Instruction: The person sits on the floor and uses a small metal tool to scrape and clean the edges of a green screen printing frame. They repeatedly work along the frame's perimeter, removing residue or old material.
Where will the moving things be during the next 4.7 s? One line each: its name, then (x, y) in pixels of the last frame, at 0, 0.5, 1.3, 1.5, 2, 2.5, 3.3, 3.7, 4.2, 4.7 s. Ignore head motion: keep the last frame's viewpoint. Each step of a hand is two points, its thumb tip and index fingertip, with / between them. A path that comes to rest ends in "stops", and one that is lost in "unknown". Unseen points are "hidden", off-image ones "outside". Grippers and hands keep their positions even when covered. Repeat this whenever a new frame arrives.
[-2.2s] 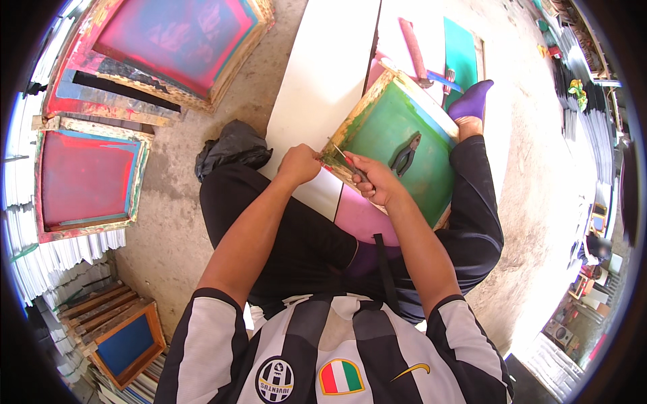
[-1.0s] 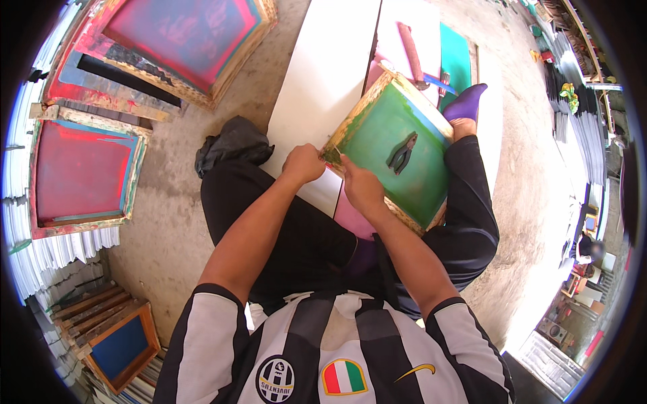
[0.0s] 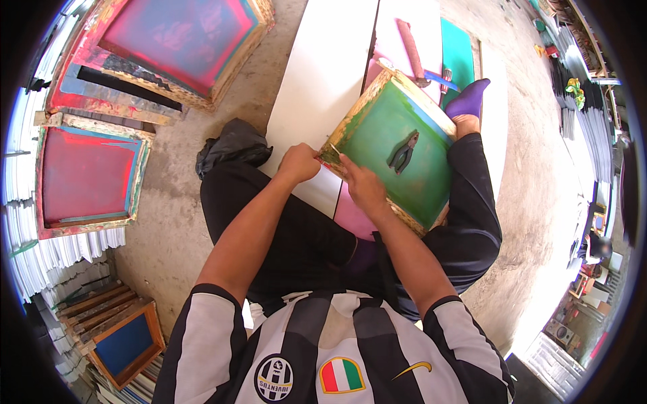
right hand: (346, 170)/(345, 155) (349, 158)/(343, 149) (351, 169)/(347, 159) (351, 168)/(348, 159) (348, 168)/(346, 157) (348, 173)/(347, 158) (352, 161)/(342, 156) (352, 164)/(350, 154) (353, 159)/(350, 149) (350, 159)/(348, 147)

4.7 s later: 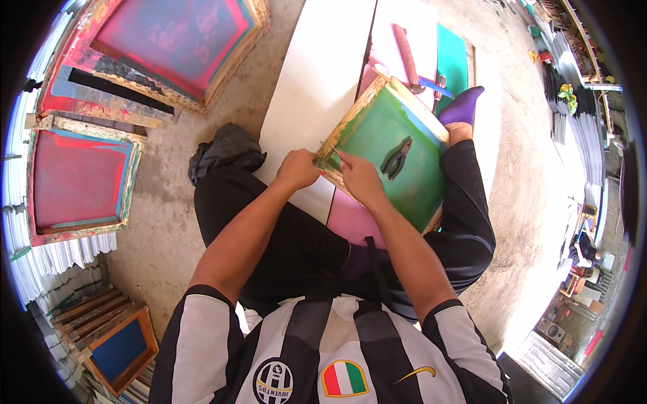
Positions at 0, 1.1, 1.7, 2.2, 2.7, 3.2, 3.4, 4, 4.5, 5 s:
small red-handled screwdriver: (339, 155) (340, 156) (335, 160) (338, 166) (337, 169) (335, 167) (333, 167) (332, 165) (332, 168) (338, 168)
right hand: (343, 165)/(341, 153) (347, 160)/(343, 151) (341, 175)/(339, 165) (340, 172)/(336, 163) (341, 168)/(334, 162) (341, 179)/(338, 169) (341, 179)/(338, 169) (337, 181)/(336, 172) (335, 175)/(334, 165) (343, 180)/(341, 167)

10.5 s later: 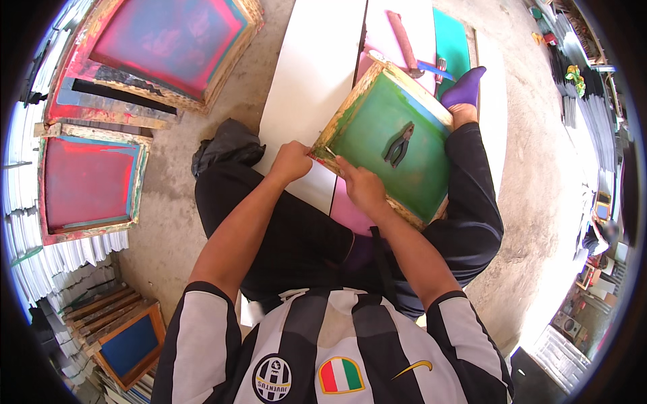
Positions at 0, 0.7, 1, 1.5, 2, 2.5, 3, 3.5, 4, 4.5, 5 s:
small red-handled screwdriver: (336, 157) (336, 157) (337, 162) (336, 158) (340, 158) (351, 152) (343, 160) (339, 159) (408, 101) (422, 68) (432, 65)
blue utility knife: (435, 70) (435, 70) (435, 70) (435, 70) (435, 70) (435, 70) (435, 70) (435, 70) (435, 70) (440, 76) (443, 58)
left hand: (304, 160)/(311, 151) (303, 158)/(312, 149) (302, 158)/(312, 151) (301, 158)/(312, 149) (307, 156)/(312, 150) (331, 154)/(314, 155) (330, 173)/(312, 169) (327, 174)/(311, 165) (321, 146)/(309, 138) (381, 100)/(373, 95) (368, 95)/(364, 98)
right hand: (344, 175)/(339, 162) (346, 173)/(339, 161) (340, 168)/(338, 154) (343, 169)/(340, 154) (345, 162)/(339, 152) (354, 161)/(352, 149) (349, 169)/(346, 158) (346, 170)/(343, 158) (401, 106)/(406, 107) (417, 70)/(426, 68) (420, 61)/(428, 65)

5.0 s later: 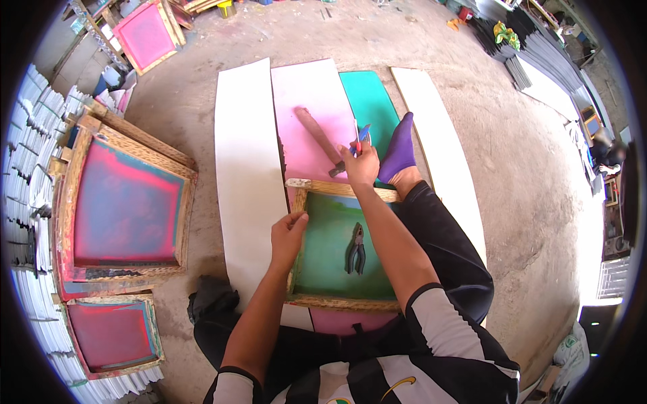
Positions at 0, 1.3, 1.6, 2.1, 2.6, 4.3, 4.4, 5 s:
small red-handled screwdriver: (358, 144) (332, 219) (335, 211) (368, 159) (420, 141) (462, 214) (463, 214) (453, 216)
blue utility knife: (363, 134) (305, 217) (307, 200) (355, 147) stops
long cream foam sheet: (446, 172) (446, 172) (446, 172) (446, 172) (446, 172) (445, 198) (446, 198) (440, 200)
left hand: (304, 216)/(305, 216) (298, 205)/(304, 212) (300, 189)/(306, 197) (333, 176)/(332, 179) (407, 173)/(400, 165) (428, 207)/(417, 197) (429, 207)/(418, 196) (434, 203)/(423, 196)
right hand: (345, 148)/(355, 146) (313, 231)/(313, 223) (317, 216)/(320, 218) (357, 157)/(363, 163) (415, 147)/(419, 147) (447, 223)/(467, 209) (448, 223)/(468, 209) (442, 226)/(459, 208)

